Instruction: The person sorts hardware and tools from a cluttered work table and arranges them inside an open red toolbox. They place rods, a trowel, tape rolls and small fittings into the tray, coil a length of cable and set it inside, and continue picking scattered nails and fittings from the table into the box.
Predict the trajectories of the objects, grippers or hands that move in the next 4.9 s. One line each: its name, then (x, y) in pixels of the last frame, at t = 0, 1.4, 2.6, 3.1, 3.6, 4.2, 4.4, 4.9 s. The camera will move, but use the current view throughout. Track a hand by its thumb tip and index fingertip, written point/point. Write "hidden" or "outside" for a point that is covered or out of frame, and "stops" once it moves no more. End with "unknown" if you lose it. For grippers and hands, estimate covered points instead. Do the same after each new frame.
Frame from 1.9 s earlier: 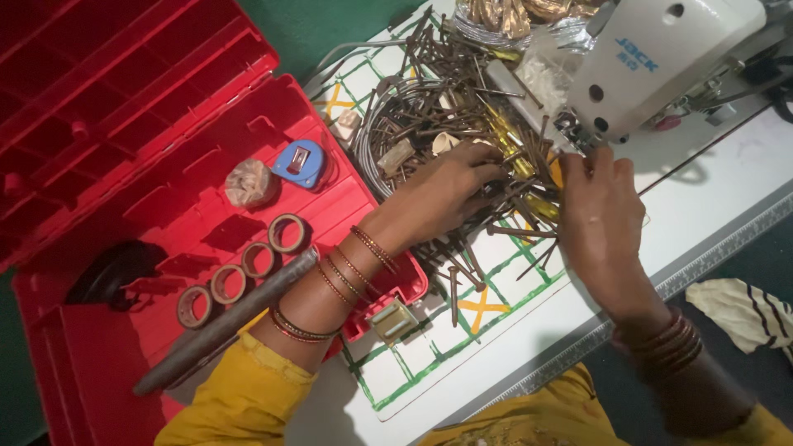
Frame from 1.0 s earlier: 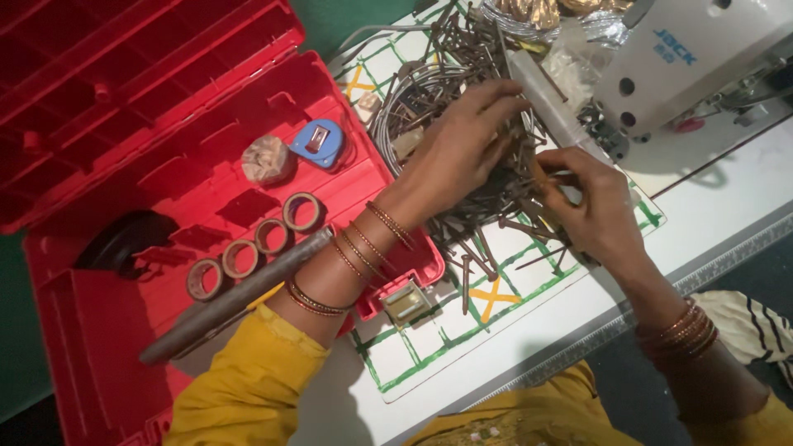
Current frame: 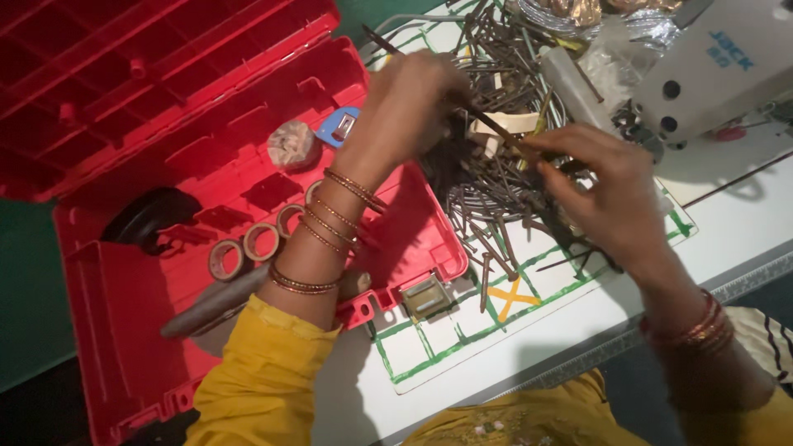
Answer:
yellow and grey hacksaw blade: (468, 108) (287, 217) (267, 223) (255, 223) stops
translucent white plastic tube case: (587, 116) (587, 116) (587, 116) (587, 116) (599, 130) (589, 121) (593, 122) (575, 122)
small amber screwdriver: (570, 144) (570, 144) (570, 144) (570, 144) (570, 144) (570, 144) (570, 144) (563, 159)
left hand: (445, 112)/(468, 99) (183, 284)/(178, 257) (266, 218)/(270, 197) (423, 165)/(423, 154) (530, 181)/(559, 139) (539, 181)/(560, 149) (541, 179)/(561, 147) (539, 169)/(558, 133)
right hand: (537, 165)/(525, 143) (321, 205)/(308, 184) (400, 175)/(383, 146) (524, 172)/(520, 136) (609, 203)/(612, 168) (603, 180)/(617, 143) (608, 175)/(625, 134) (580, 185)/(597, 134)

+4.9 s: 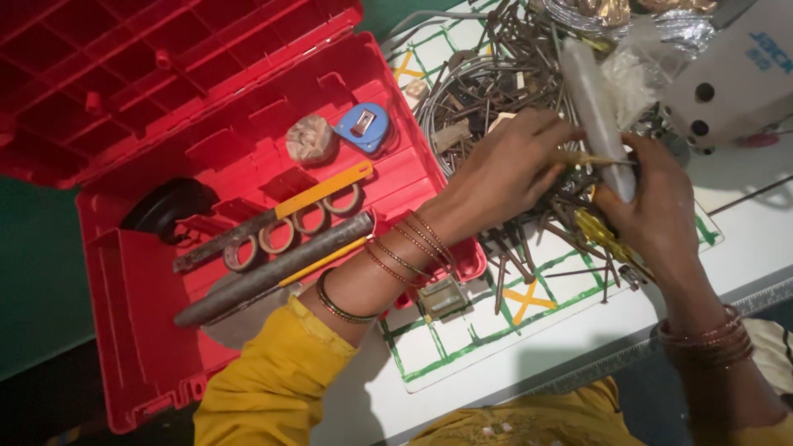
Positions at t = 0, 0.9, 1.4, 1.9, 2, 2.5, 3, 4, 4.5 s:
translucent white plastic tube case: (598, 121) (524, 117) (481, 92) (401, 121) (366, 145) (247, 246) (231, 265) (245, 255) (257, 246)
small amber screwdriver: (585, 159) (452, 162) (452, 162) (452, 162) (452, 162) (452, 162) (452, 162) (452, 162) (472, 161)
left hand: (562, 167)/(583, 131) (490, 112)/(494, 74) (432, 69)/(444, 47) (353, 107)/(355, 90) (330, 144)/(316, 125) (211, 295)/(196, 258) (200, 318)/(180, 275) (206, 302)/(184, 267) (298, 225)/(292, 201)
right hand: (602, 186)/(621, 134) (569, 140)/(565, 104) (574, 124)/(547, 67) (483, 144)/(478, 86) (448, 159)/(434, 107) (334, 233)/(290, 201) (307, 251)/(264, 227) (316, 231)/(302, 222) (352, 199)/(318, 163)

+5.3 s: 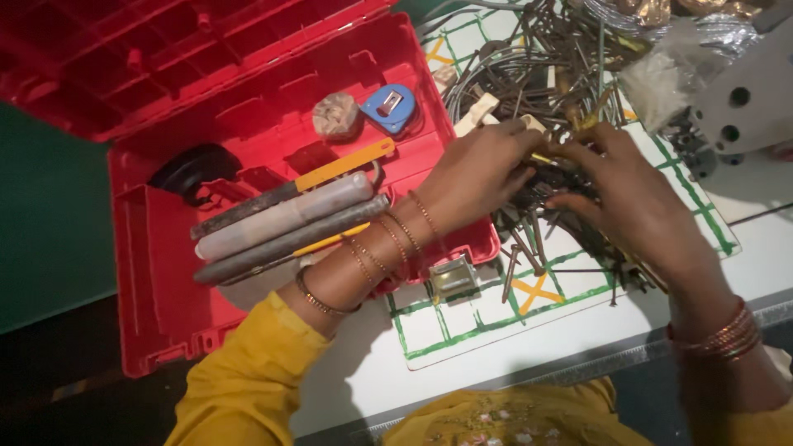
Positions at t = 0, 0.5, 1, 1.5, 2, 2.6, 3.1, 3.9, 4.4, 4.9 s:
small amber screwdriver: (545, 157) (547, 163) (562, 129) (364, 111) (268, 156) (278, 167) stops
white plastic tap: (478, 114) (478, 114) (478, 114) (478, 114) (478, 114) (478, 114) (478, 114) (513, 115) (536, 116) (519, 109)
left hand: (527, 174)/(537, 149) (524, 181)/(531, 171) (530, 141)/(535, 120) (343, 120)/(343, 102) (261, 163)/(253, 157) (249, 168)/(256, 158) (258, 121)/(253, 106) (526, 142)/(534, 124) (514, 123)/(518, 120) (520, 110)/(533, 75)
right hand: (551, 208)/(551, 145) (559, 180)/(557, 156) (617, 109)/(607, 99) (434, 98)/(425, 89) (305, 138)/(299, 134) (305, 137)/(297, 134) (332, 142)/(322, 128) (534, 167)/(534, 142) (531, 166)/(535, 145) (514, 142)/(534, 96)

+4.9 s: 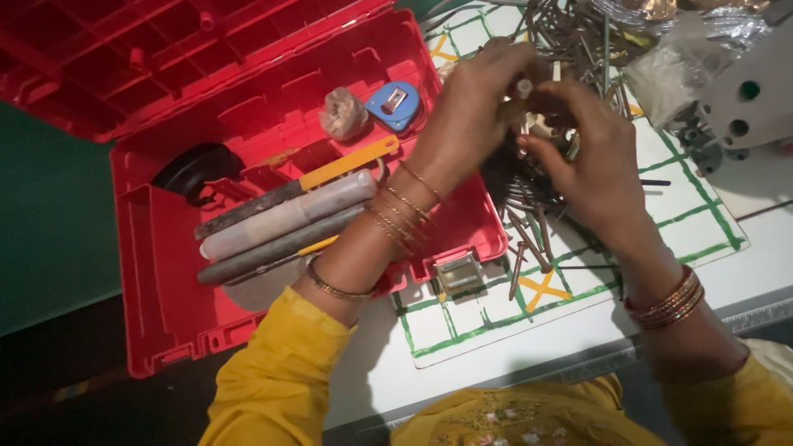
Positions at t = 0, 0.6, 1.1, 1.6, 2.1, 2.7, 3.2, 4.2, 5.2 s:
white plastic tap: (524, 105) (430, 129) (432, 131) (434, 136) (428, 147) (422, 159) stops
short white pipe coupling: (540, 125) (540, 125) (540, 125) (540, 125) (540, 125) hidden hidden (525, 96) (392, 154)
left hand: (525, 106)/(539, 70) (425, 128)/(422, 102) (433, 127)/(424, 103) (434, 137)/(432, 117) (495, 120)/(502, 96) (555, 136)/(562, 128) (545, 128)/(550, 122) (514, 114)/(522, 64) (384, 173)/(375, 152)
right hand: (519, 139)/(540, 92) (448, 174)/(444, 144) (442, 187)/(439, 170) (437, 189)/(427, 161) (546, 153)/(547, 127) (569, 170)/(571, 139) (558, 155)/(559, 129) (521, 120)/(531, 77) (393, 171)/(383, 155)

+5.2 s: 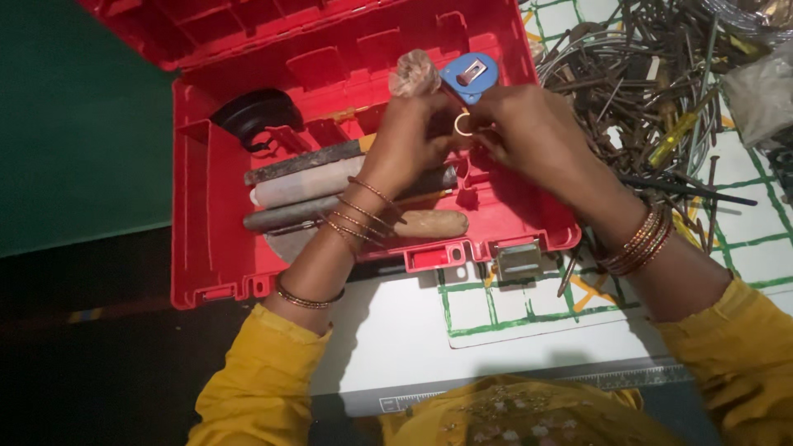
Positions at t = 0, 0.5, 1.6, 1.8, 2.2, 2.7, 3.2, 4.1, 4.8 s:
short white pipe coupling: (466, 125) (470, 141) (476, 146) (474, 147) (476, 149) hidden hidden (498, 141) (498, 141)
translucent yellow screwdriver: (685, 224) (685, 224) (685, 224) (685, 224) (685, 224) (685, 224) (685, 224) (721, 228) (714, 220)
left hand: (467, 141)/(462, 117) (460, 159)/(464, 129) (459, 159)/(463, 139) (460, 159)/(469, 132) (461, 158)/(466, 131) (505, 134)/(514, 110) (593, 119)/(606, 104) (684, 200)/(698, 189) (679, 197)/(698, 175)
right hand: (479, 141)/(472, 122) (485, 148)/(469, 140) (523, 148)/(511, 158) (488, 149)/(481, 145) (490, 144)/(485, 120) (675, 107)/(681, 75) (700, 164)/(702, 140) (709, 240)/(725, 216) (708, 226)/(723, 193)

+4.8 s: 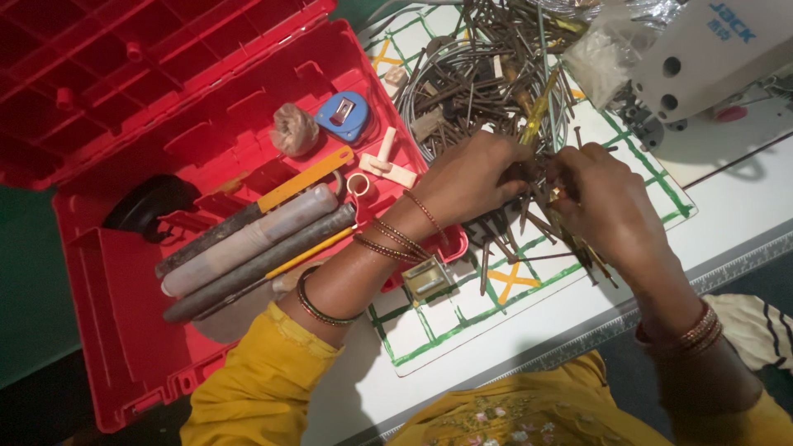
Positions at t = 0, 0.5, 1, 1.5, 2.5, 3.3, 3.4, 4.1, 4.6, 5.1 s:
translucent yellow screwdriver: (559, 198) (559, 192) (566, 184) (564, 126) (526, 69) (406, 35) (406, 33) (438, 38) (500, 136) (441, 93)
bunch of rusty nails: (511, 232) (511, 232) (511, 232) (525, 229) (511, 180) (516, 162) (512, 157) (515, 163) (514, 165) (506, 155)
left hand: (520, 190)/(528, 166) (521, 176)/(520, 160) (552, 179)/(548, 131) (545, 167)/(551, 157) (526, 115)/(529, 105) (428, 55)/(429, 38) (430, 59)/(432, 40) (455, 59)/(461, 39) (477, 156)/(470, 139) (438, 118)/(431, 102)
right hand: (560, 203)/(559, 172) (550, 195)/(553, 167) (554, 151)/(550, 131) (552, 238)/(624, 161) (474, 185)/(550, 113) (471, 227)/(508, 154) (464, 214)/(507, 138) (468, 273)/(457, 242) (469, 249)/(463, 215) (464, 219)/(469, 201)

